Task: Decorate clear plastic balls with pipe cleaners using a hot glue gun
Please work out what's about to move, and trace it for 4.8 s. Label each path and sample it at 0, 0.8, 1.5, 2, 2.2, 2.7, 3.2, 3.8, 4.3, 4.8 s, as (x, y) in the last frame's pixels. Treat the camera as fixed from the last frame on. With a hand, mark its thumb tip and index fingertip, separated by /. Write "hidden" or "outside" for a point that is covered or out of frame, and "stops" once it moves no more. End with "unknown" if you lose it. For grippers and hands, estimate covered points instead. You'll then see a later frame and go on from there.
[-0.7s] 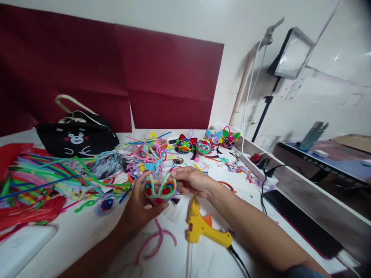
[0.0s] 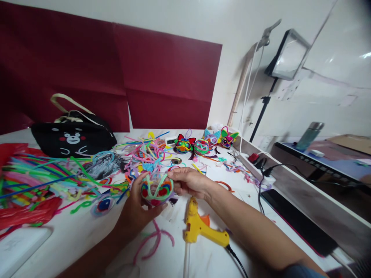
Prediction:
clear ball decorated with pipe cleaner face: (157, 188) (156, 188) (155, 187) (161, 192) (163, 194) (163, 196) (161, 193) (161, 192) (167, 198) (160, 222)
left hand: (164, 200)/(148, 174) (165, 201)/(148, 174) (163, 200)/(146, 175) (168, 205)/(154, 178) (169, 209)/(157, 181) (170, 209)/(159, 182) (170, 205)/(156, 182) (169, 204)/(156, 182) (173, 212)/(160, 183) (171, 240)/(152, 210)
right hand: (165, 174)/(170, 181) (163, 176)/(176, 180) (164, 170)/(172, 180) (181, 155)/(178, 163) (182, 155)/(178, 163) (174, 172)/(176, 172) (170, 196)/(168, 181) (170, 195)/(168, 181) (184, 176)/(181, 163) (191, 179)/(184, 164)

